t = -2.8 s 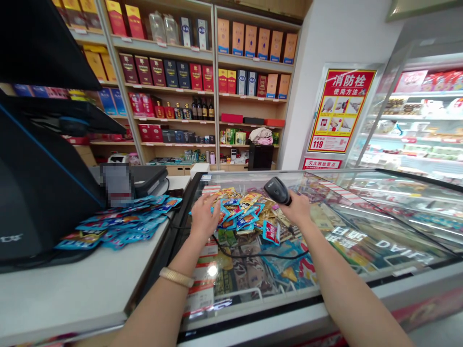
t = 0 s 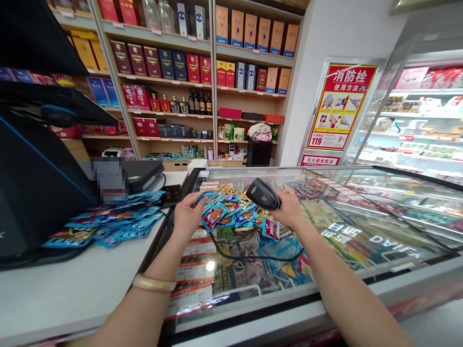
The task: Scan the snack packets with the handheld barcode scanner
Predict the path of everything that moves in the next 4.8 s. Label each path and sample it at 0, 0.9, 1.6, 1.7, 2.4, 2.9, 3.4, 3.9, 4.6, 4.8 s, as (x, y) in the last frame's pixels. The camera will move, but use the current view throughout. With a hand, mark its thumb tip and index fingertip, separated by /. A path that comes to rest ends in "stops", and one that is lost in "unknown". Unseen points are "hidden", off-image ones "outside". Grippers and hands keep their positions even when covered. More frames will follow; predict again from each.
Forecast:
black handheld barcode scanner: (263, 195) (269, 190) (267, 194) (266, 195) (264, 196) (260, 200) (245, 218) (242, 220) (245, 213) (245, 213)
blue snack packet: (207, 196) (234, 200) (234, 200) (234, 200) (234, 200) (234, 200) (234, 200) (234, 200) hidden hidden
blue and red snack packet: hidden (150, 197) (149, 196) (149, 196) (146, 186) (153, 194) (169, 207) (183, 207) (197, 204) (200, 202)
left hand: (208, 198)/(209, 193) (157, 202)/(148, 198) (156, 207)/(150, 198) (154, 208)/(151, 199) (146, 202)/(145, 193) (159, 191)/(153, 194) (175, 188)/(170, 198) (188, 194)/(181, 199) (197, 203)/(196, 188) (203, 201)/(198, 185)
right hand: (266, 207)/(265, 201) (272, 201)/(273, 196) (269, 205)/(269, 200) (269, 205)/(268, 201) (268, 207)/(266, 201) (260, 212)/(261, 209) (251, 228)/(249, 226) (246, 233)/(248, 228) (248, 226)/(248, 220) (250, 224)/(250, 218)

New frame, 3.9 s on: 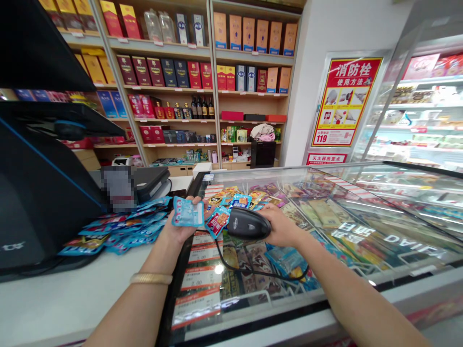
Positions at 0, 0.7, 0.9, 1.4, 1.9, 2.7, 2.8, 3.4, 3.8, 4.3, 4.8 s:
black handheld barcode scanner: (248, 224) (250, 216) (250, 216) (250, 216) (267, 198) (271, 194) (271, 195) (268, 196) (263, 200) (253, 213) (251, 218)
blue and red snack packet: (188, 213) (202, 209) (205, 208) (203, 206) (223, 202) (208, 240) stops
blue and navy snack packet: hidden hidden hidden hidden hidden (158, 201) (159, 202) (169, 195) (187, 200) (203, 208) (208, 213)
left hand: (193, 199)/(187, 204) (202, 208)/(201, 192) (208, 205)/(202, 189) (209, 204)/(203, 188) (226, 204)/(234, 192) (173, 210)/(166, 204) (172, 210)/(163, 202) (172, 198)/(169, 186) (185, 198)/(184, 194) (202, 201)/(207, 203) (206, 205)/(212, 208)
right hand: (252, 236)/(254, 232) (254, 230)/(254, 223) (256, 227)/(256, 221) (256, 228)/(256, 221) (271, 209)/(270, 206) (275, 206)/(275, 202) (274, 206)/(275, 202) (273, 207)/(272, 202) (265, 213)/(265, 208) (262, 223)/(258, 216) (262, 225)/(255, 219)

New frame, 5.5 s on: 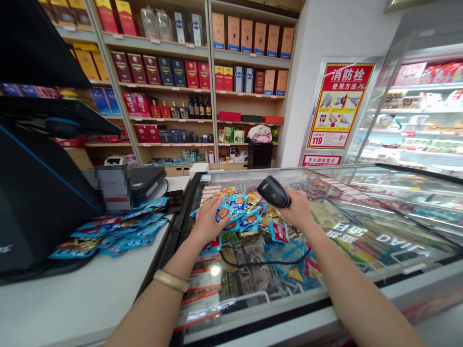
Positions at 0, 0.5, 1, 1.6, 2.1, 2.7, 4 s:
black handheld barcode scanner: (273, 192) (270, 194) (266, 197) (264, 199) (260, 206) (252, 215) (260, 203)
blue and navy snack packet: (222, 212) (217, 220) stops
blue and red snack packet: hidden (156, 204) (157, 204) (172, 192) (185, 201) (196, 209) (198, 203)
left hand: (227, 215)/(224, 200) (179, 212)/(175, 207) (176, 215)/(171, 208) (170, 200)/(170, 186) (168, 196)/(176, 198) (190, 196)/(194, 191) (201, 194)/(202, 189)
right hand: (276, 203)/(276, 198) (274, 206)/(275, 203) (273, 209)/(271, 204) (271, 211)/(266, 203) (260, 218)/(260, 210) (258, 226)/(257, 222) (264, 215)/(262, 210)

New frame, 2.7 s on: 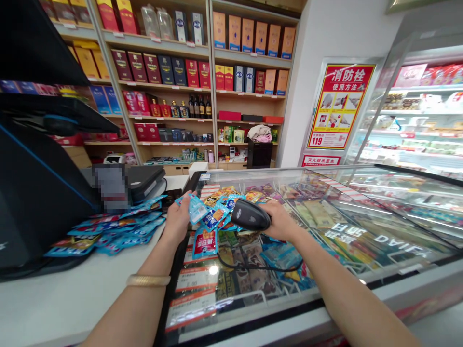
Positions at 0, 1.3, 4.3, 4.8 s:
black handheld barcode scanner: (250, 215) (259, 203) (264, 197) (258, 204)
blue and red snack packet: (194, 208) (196, 202) (233, 245) (233, 245)
light blue snack packet: hidden hidden (194, 178) (213, 193)
left hand: (188, 196)/(192, 190) (199, 193)/(200, 188) (202, 198)/(191, 183) (208, 200)/(206, 189)
right hand: (256, 225)/(255, 222) (262, 215)/(261, 210) (269, 209)/(265, 202) (262, 216)/(261, 211)

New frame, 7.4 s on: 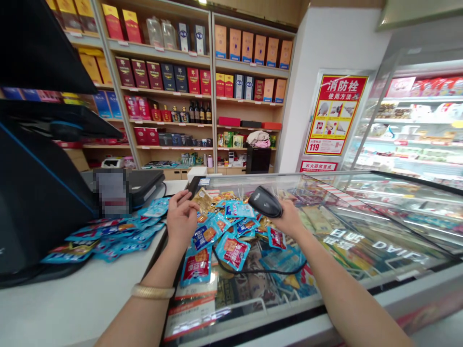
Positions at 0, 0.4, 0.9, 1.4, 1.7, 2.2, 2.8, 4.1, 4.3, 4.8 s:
black handheld barcode scanner: (265, 201) (253, 210) (255, 206) (270, 195) (274, 194) (268, 200) (265, 201) (248, 217) (247, 218) (268, 197)
gold snack packet: (203, 200) (220, 201) (231, 201) (224, 204) (208, 209) (208, 209) (208, 209) hidden hidden hidden
light blue snack packet: (156, 207) (156, 207) (156, 207) (156, 207) (156, 207) (157, 207) (189, 201) (207, 202) (209, 203) (225, 213)
left hand: (192, 207)/(198, 211) (207, 209)/(213, 215) (215, 212)/(220, 219) (208, 214)/(217, 210) (199, 212)/(205, 204) (176, 221)/(167, 213) (183, 207)/(187, 202) (208, 210)/(201, 206) (210, 211)/(204, 206) (219, 215)/(211, 210)
right hand: (267, 214)/(267, 211) (254, 225)/(252, 217) (256, 221)/(253, 212) (270, 208)/(271, 204) (274, 207)/(275, 203) (269, 211)/(269, 208) (268, 213)/(269, 210) (254, 229)/(253, 226) (254, 230)/(254, 227) (269, 210)/(270, 208)

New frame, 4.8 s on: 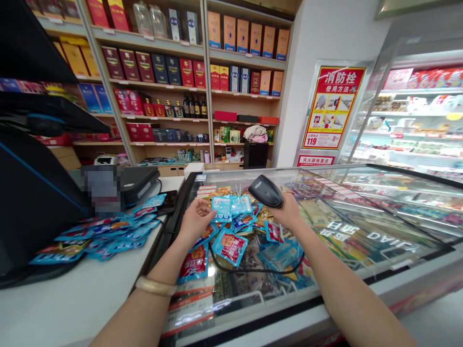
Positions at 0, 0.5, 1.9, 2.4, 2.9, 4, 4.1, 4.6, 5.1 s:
black handheld barcode scanner: (265, 192) (269, 191) (249, 211) (250, 211) (260, 199) (257, 200) (258, 199) (255, 205) (248, 213)
light blue snack packet: (221, 208) (228, 252) stops
light blue snack packet: hidden hidden (198, 202) (200, 202) (216, 209) (213, 211) stops
blue and red snack packet: (154, 200) (154, 200) (154, 200) (154, 200) (154, 200) (183, 184) (178, 187) (174, 201) (196, 205)
left hand: (216, 211)/(208, 206) (208, 210)/(209, 205) (194, 202)/(194, 189) (197, 202)/(196, 190) (207, 205)/(207, 194) (181, 191)/(170, 186) (178, 195)/(170, 192) (183, 208)/(181, 199) (197, 216)/(201, 206)
right hand: (266, 205)/(267, 203) (270, 203)/(270, 199) (254, 223)/(254, 220) (254, 223)/(255, 220) (262, 212)/(260, 207) (262, 211)/(258, 206) (262, 212)/(258, 206) (255, 218)/(255, 212) (254, 225)/(252, 220)

